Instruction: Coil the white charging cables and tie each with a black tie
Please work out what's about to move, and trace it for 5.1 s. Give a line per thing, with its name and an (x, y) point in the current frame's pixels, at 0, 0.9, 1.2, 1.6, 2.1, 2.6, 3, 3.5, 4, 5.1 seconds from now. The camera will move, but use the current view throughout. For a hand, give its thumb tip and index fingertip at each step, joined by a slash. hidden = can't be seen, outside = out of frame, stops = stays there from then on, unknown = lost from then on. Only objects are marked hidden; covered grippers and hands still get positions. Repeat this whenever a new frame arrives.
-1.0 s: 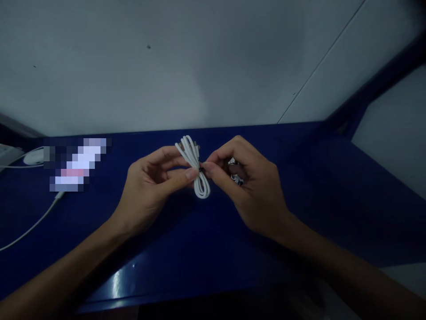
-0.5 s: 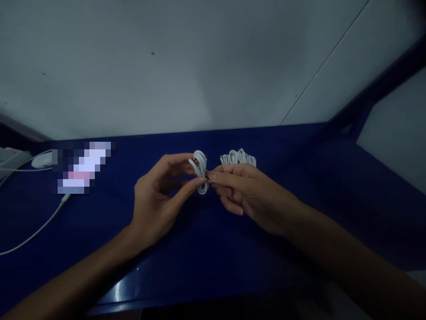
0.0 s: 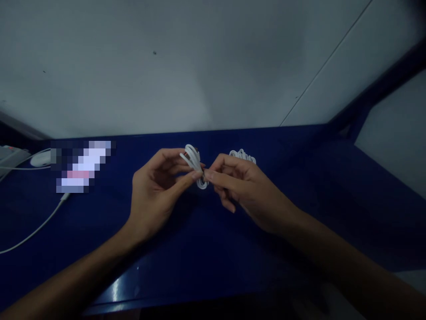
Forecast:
coiled white charging cable with black tie: (197, 168) (197, 165) (198, 165) (203, 166) (202, 167) (204, 168) (203, 173) (202, 175) (201, 175) (200, 179)
left hand: (203, 177)/(194, 157) (196, 170)/(194, 153) (198, 168)/(197, 153) (210, 186)/(214, 167) (206, 188)/(213, 171) (203, 184)/(213, 176) (200, 184)/(209, 182) (199, 179)/(202, 184) (200, 167)/(201, 154) (211, 190)/(211, 180)
right hand: (204, 176)/(213, 184) (193, 190)/(190, 181) (192, 193)/(200, 197) (200, 191)/(222, 195) (198, 192)/(222, 196) (199, 197)/(221, 199) (201, 201)/(221, 204) (197, 197)/(212, 206) (203, 192)/(199, 202) (214, 178)/(218, 202)

